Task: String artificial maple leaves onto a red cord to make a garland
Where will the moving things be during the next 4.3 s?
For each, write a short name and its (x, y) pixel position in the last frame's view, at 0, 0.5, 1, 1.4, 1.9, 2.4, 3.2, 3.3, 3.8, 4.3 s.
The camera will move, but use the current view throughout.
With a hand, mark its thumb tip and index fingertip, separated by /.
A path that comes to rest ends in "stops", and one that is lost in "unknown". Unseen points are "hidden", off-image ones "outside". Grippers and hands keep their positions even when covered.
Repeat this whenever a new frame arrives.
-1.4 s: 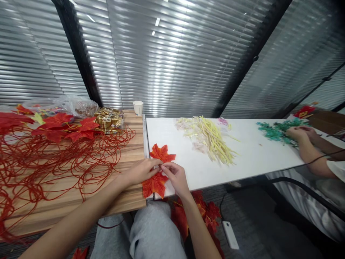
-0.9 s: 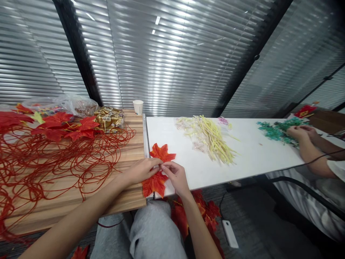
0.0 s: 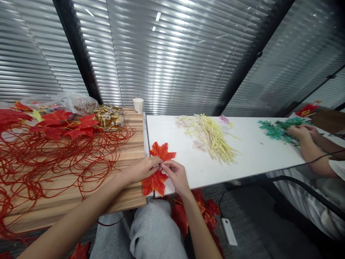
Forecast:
garland of strung red maple leaves: (197, 217) (197, 217) (197, 217) (197, 217) (197, 217) (197, 217) (197, 217) (197, 217) (192, 219) (208, 233)
right hand: (163, 166)/(161, 165) (164, 166)/(162, 165) (164, 165)/(162, 165) (164, 165)/(162, 164) (164, 165)/(161, 164) (167, 163)/(165, 161) (170, 206)/(167, 206) (174, 206)/(170, 208) (194, 225)/(192, 224) (197, 194)/(196, 198)

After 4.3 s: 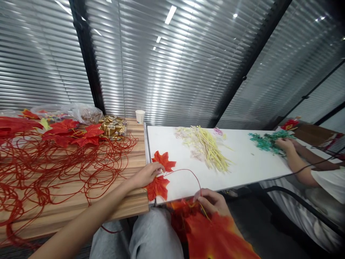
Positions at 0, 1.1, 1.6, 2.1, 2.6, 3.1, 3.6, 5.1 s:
red maple leaf pair on a yellow stem: (160, 176) (163, 178) (164, 179) (164, 185) (163, 185) (163, 185) (163, 184) (166, 181)
garland of strung red maple leaves: (208, 232) (190, 230) (182, 223) (187, 226) (185, 228) (185, 228) (183, 229) (180, 227)
left hand: (160, 171)/(165, 173) (163, 170)/(167, 171) (165, 173)/(171, 169) (168, 175)/(170, 170) (167, 175)/(170, 169) stops
right hand: (197, 199)/(196, 205) (178, 194)/(174, 186) (176, 180)/(171, 180) (171, 175)/(168, 176) (171, 171)/(168, 172) (171, 171)/(169, 172) (172, 172)/(168, 173) (172, 173)/(169, 170)

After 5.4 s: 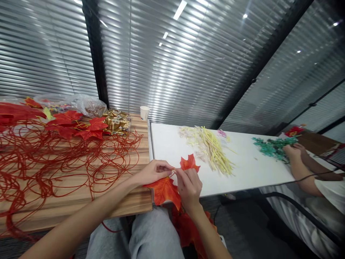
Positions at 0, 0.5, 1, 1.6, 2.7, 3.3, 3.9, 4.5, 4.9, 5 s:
red maple leaf pair on a yellow stem: (171, 181) (171, 181) (169, 185) (168, 185) (166, 181) (164, 181) (164, 181) (163, 184) (163, 178) (164, 176)
right hand: (178, 172)/(174, 170) (178, 173)/(173, 169) (175, 173)/(174, 166) (174, 173)/(170, 167) (175, 173)/(167, 165) (176, 176)/(165, 166) (174, 181)/(164, 170) (177, 183)/(178, 167) (175, 179)/(172, 168) (176, 178)/(173, 168)

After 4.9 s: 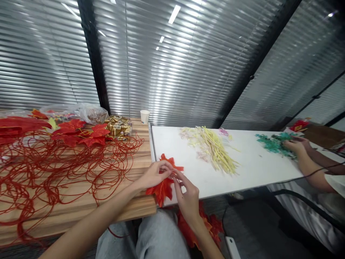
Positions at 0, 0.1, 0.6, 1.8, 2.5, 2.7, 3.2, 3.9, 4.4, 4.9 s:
red maple leaf pair on a yellow stem: (165, 181) (166, 178) (168, 183) (168, 188) (169, 188) (168, 191) (166, 188) (206, 200) (222, 202) (219, 217)
garland of strung red maple leaves: (198, 230) (199, 229) (203, 228) (202, 234) (205, 235) (205, 235) (205, 235) (222, 247) (232, 255) outside
left hand: (174, 172)/(174, 172) (174, 171)/(174, 171) (176, 176)/(180, 174) (175, 176)/(180, 178) (175, 176)/(177, 179) (175, 176)/(177, 178) (174, 174)/(174, 175) (167, 170)/(167, 171) (145, 161)/(141, 163) (111, 149)/(110, 151)
right hand: (177, 181)/(174, 170) (178, 180)/(175, 170) (180, 176)/(174, 183) (178, 174)/(178, 181) (178, 176)/(177, 183) (179, 174)/(178, 182) (176, 177)/(172, 175) (222, 193)/(215, 194) (241, 205)/(233, 201) (246, 221)/(236, 219)

